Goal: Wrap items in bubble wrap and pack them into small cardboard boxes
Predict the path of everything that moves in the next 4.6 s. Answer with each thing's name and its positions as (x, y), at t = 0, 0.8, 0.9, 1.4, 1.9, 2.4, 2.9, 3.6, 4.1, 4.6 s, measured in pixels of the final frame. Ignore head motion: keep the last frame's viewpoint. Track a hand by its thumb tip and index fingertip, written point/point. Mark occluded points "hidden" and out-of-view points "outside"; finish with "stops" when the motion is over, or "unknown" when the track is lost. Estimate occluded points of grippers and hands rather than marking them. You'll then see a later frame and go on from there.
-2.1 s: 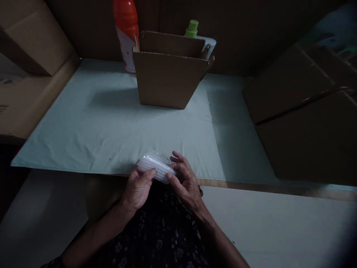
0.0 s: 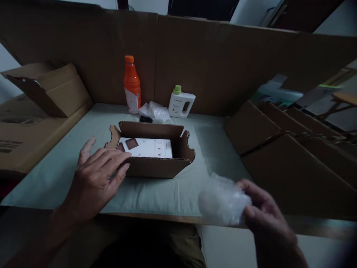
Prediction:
small bubble-wrapped item: (224, 202) (192, 168) (186, 162) (172, 147) (178, 148) (223, 154) hidden hidden hidden hidden
small open cardboard box holding a white carton: (152, 154) (143, 153) (142, 152) (138, 154) (150, 155) (190, 154) (224, 147) (234, 132) (236, 131) (239, 131)
right hand: (247, 206)/(233, 195) (173, 141)/(174, 142) (174, 144)/(174, 145) (176, 142)/(174, 140) (172, 174)/(176, 159) (207, 176)/(211, 168) (231, 174)/(247, 161) (224, 162)/(234, 151) (222, 163)/(227, 154) (221, 163)/(226, 154)

